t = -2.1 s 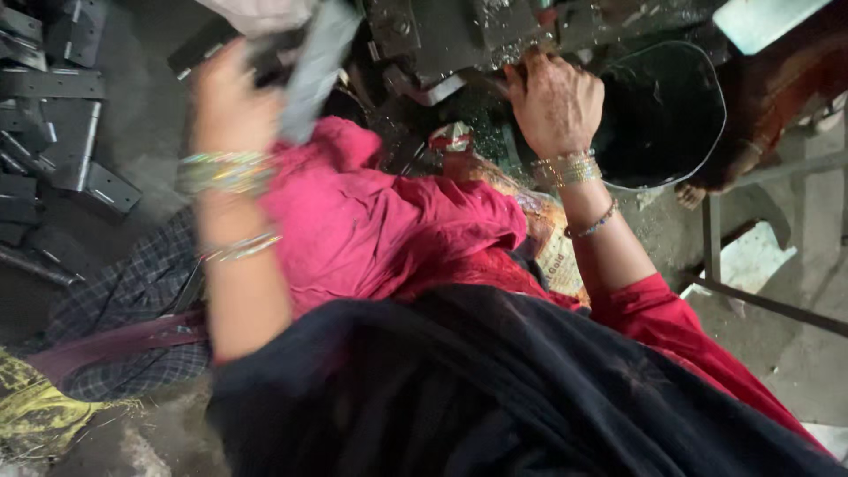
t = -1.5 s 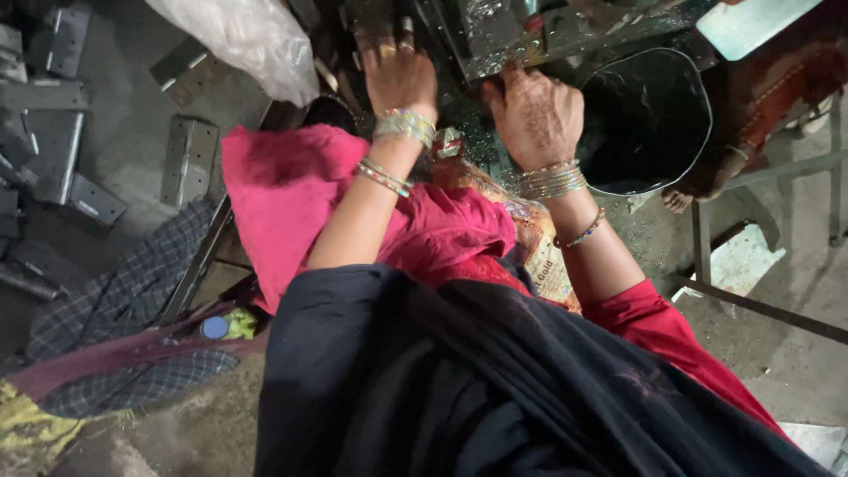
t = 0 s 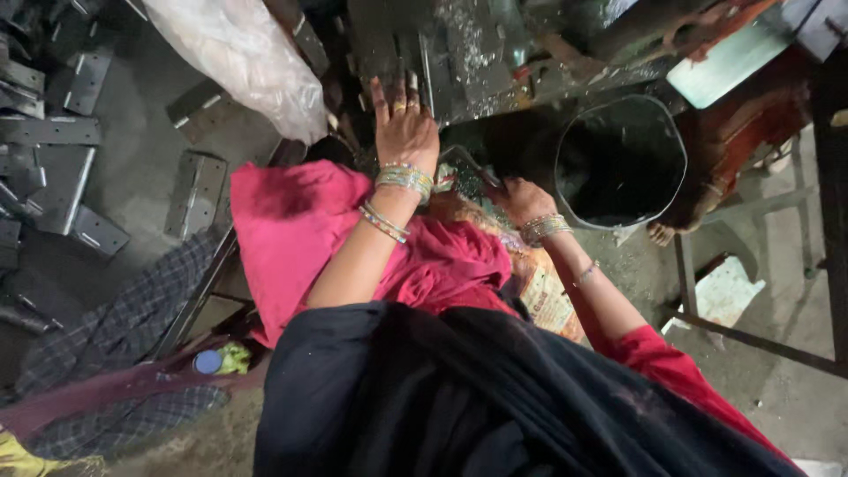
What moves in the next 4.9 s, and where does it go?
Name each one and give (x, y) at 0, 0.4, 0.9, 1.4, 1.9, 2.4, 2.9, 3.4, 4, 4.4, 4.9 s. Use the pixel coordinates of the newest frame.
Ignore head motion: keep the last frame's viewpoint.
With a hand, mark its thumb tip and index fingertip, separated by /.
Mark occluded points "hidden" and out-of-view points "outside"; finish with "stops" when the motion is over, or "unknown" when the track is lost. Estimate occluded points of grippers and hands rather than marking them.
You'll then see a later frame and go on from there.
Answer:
bent metal lever handle: (477, 167) (481, 173) (481, 172) (476, 151) (475, 153) (478, 137) (475, 132) (484, 134) (478, 148) (475, 169) (474, 158)
steel hinge: (398, 64) (394, 62) (391, 58) (388, 42) (389, 48) (385, 60) (389, 46) (446, 60) (414, 79) (403, 85) (403, 76)
left hand: (431, 116)/(422, 91) (436, 100)/(424, 86) (424, 79)/(418, 60) (387, 40)/(379, 26) (414, 63)/(402, 41) (415, 101)/(413, 79) (417, 84)/(413, 59) (457, 90)/(450, 61) (448, 118)/(435, 117) (433, 125)/(424, 99) (432, 113)/(421, 102)
right hand: (484, 192)/(501, 189) (483, 193)/(500, 191) (486, 194)/(503, 195) (488, 177)/(507, 171) (493, 183)/(511, 178) (493, 151)/(510, 142) (484, 140)/(499, 134) (486, 148)/(505, 130) (483, 159)/(503, 142) (490, 184)/(505, 189) (493, 177)/(505, 179)

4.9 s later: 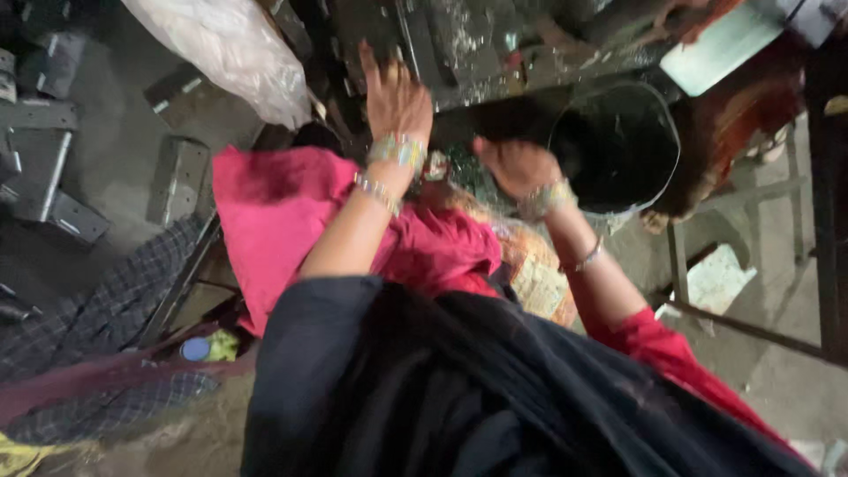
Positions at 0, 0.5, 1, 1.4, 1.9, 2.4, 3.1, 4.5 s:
bent metal lever handle: (464, 138) (462, 131) (463, 133) (461, 132) (456, 134) (464, 150) (467, 111) (465, 121)
steel hinge: (388, 50) (385, 42) (380, 25) (375, 17) (369, 26) (368, 27) hidden hidden
steel hinge: (178, 180) (178, 180) (178, 180) (178, 180) (178, 180) (178, 180) (250, 88) (397, 60)
left hand: (419, 89)/(408, 79) (414, 75)/(404, 64) (396, 30)/(389, 25) (398, 31)/(388, 26) (395, 47)/(388, 27) (395, 54)/(389, 36) (222, 128)/(201, 105) (430, 103)/(425, 80)
right hand: (483, 158)/(495, 160) (488, 155)/(494, 132) (484, 146)/(510, 165) (479, 150)/(490, 147) (475, 146)/(492, 158) (477, 167)/(498, 183) (498, 72)/(505, 84) (472, 99)/(498, 108)

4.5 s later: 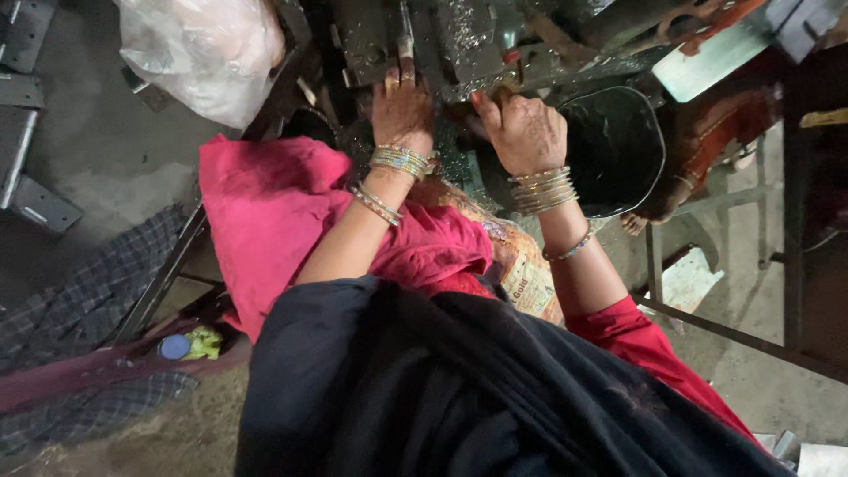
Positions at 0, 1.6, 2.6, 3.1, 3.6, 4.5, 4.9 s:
bent metal lever handle: (466, 119) (468, 138) (462, 138) (469, 133) (480, 146) (461, 155) (460, 150)
steel hinge: (395, 53) (398, 48) (386, 39) (380, 35) (462, 14) (386, 49) (395, 43)
left hand: (428, 98)/(423, 75) (426, 88)/(414, 92) unknown
right hand: (475, 97)/(498, 108) (489, 152)/(503, 169) (487, 167)/(486, 157) (486, 132)/(493, 138) (491, 117)/(507, 133) (481, 175)/(487, 161) (477, 162)/(498, 177)

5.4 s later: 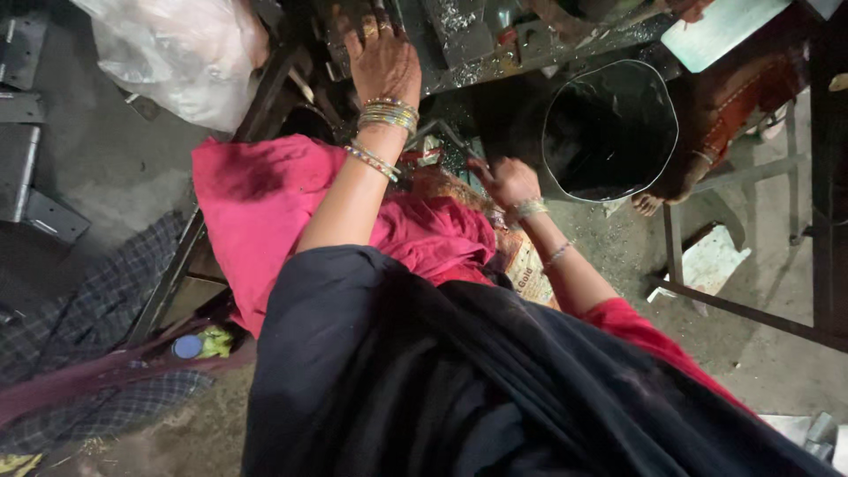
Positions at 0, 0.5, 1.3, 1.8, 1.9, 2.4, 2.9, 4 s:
bent metal lever handle: (460, 144) (458, 140) (464, 97) (462, 95) (458, 93) (449, 87) (452, 90) (468, 105)
steel hinge: (371, 24) outside (314, 92) hidden hidden hidden hidden hidden
steel hinge: (143, 103) (143, 103) hidden hidden hidden hidden (187, 106) (393, 53)
left hand: (406, 40)/(393, 26) outside (306, 104)/(304, 86) (197, 47)/(162, 9) (194, 50)/(160, 10) (230, 76)/(188, 54) (199, 110)/(166, 100) (417, 86)/(412, 50)
right hand: (474, 148)/(496, 153) (474, 165)/(486, 172) (491, 78)/(514, 98) (497, 71)/(516, 100) (492, 72)/(510, 100) (483, 69)/(494, 83) (479, 71)/(492, 78) (466, 122)/(493, 105)

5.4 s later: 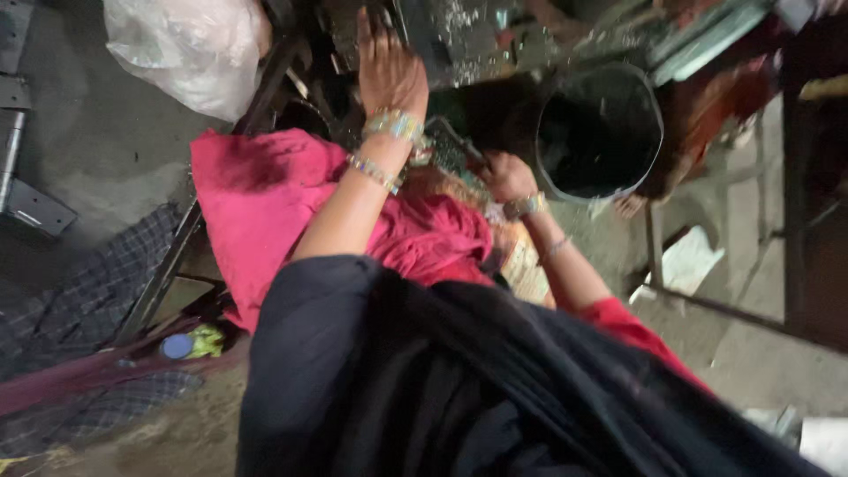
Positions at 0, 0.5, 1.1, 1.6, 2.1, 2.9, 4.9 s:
bent metal lever handle: (460, 143) (458, 143) (463, 123) (460, 106) (460, 108) (460, 140) (458, 138)
steel hinge: (387, 29) (380, 10) outside (404, 3) (385, 59) (382, 49) (376, 18)
left hand: (415, 52)/(397, 36) (403, 25)/outside (392, 10)/(383, 3) (418, 57)/(415, 32) (405, 107)/(399, 66) (415, 79)/(403, 63) (405, 45)/(398, 38)
right hand: (470, 163)/(482, 167) (471, 163)/(484, 167) (469, 145)/(491, 142) (476, 90)/(489, 89) (475, 82)/(491, 88) (477, 144)/(491, 134) (475, 143)/(496, 154)

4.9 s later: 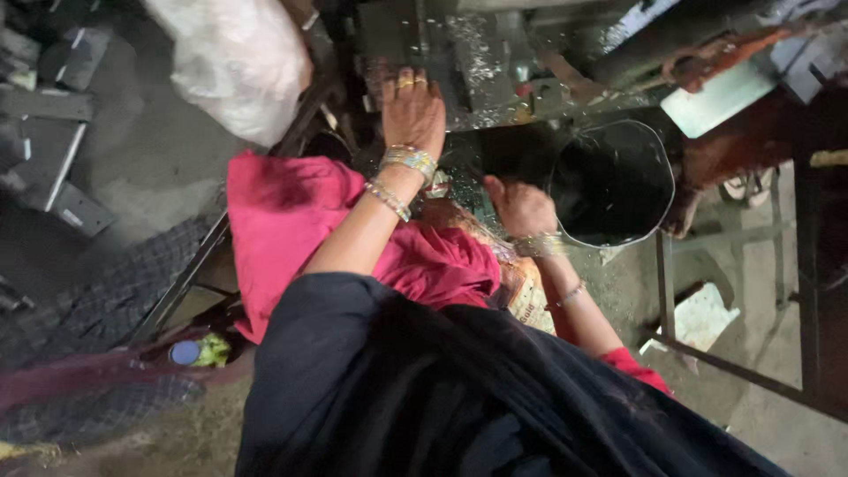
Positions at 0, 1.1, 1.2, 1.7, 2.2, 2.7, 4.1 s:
bent metal lever handle: (474, 180) (481, 133) (483, 135) (460, 133) (460, 133) (487, 161) (478, 189)
steel hinge: hidden hidden (118, 201) (201, 127) (443, 162) (427, 102) hidden
right hand: (490, 186)/(510, 198) (522, 105)/(537, 127) (521, 109)/(535, 123) (454, 148)/(467, 121) (457, 191)/(460, 152) (492, 180)/(507, 163) (484, 197)/(504, 198)

